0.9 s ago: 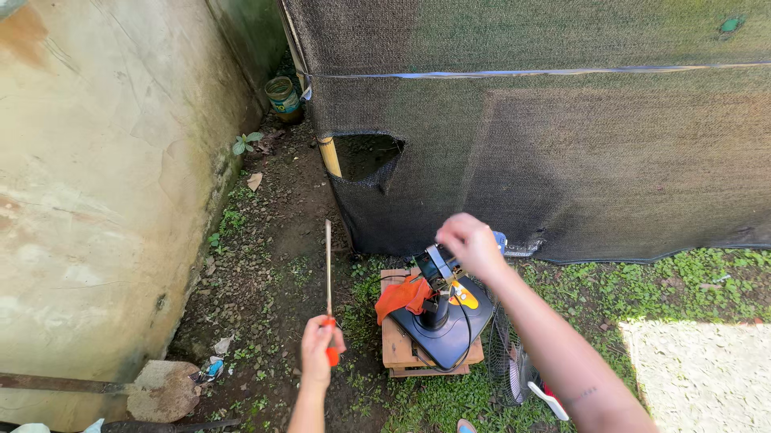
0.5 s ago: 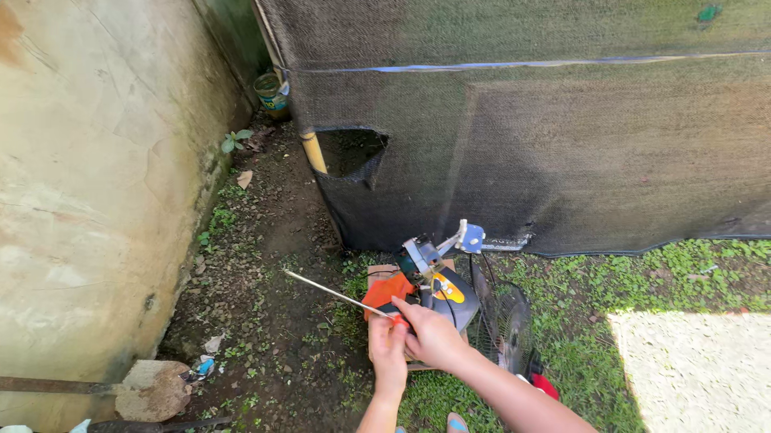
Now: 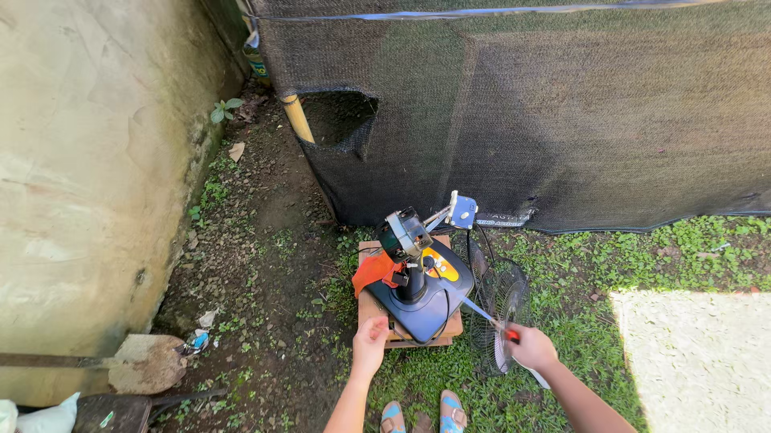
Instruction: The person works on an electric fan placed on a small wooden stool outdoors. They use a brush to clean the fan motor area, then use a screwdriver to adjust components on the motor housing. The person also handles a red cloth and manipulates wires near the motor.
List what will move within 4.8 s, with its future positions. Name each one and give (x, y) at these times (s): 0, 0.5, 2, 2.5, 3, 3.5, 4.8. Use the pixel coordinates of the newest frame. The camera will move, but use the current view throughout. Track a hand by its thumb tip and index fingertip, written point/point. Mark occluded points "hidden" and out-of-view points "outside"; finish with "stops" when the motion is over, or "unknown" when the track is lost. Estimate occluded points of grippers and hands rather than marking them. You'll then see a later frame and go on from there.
screwdriver with red and black handle: (492, 320) (460, 286) (463, 264) (442, 310) hidden hidden hidden
left hand: (389, 324)/(387, 313) (414, 296)/(400, 279) (436, 279)/(417, 264) (398, 291)/(390, 277) (370, 307)/(366, 296) (386, 307)/(372, 297) (412, 313)/(415, 309)
right hand: (505, 342)/(504, 332) (452, 304)/(459, 291) (460, 274)/(470, 265) (440, 297)/(446, 276) (443, 297)/(451, 279) (431, 305)/(430, 295) (423, 308)/(417, 313)

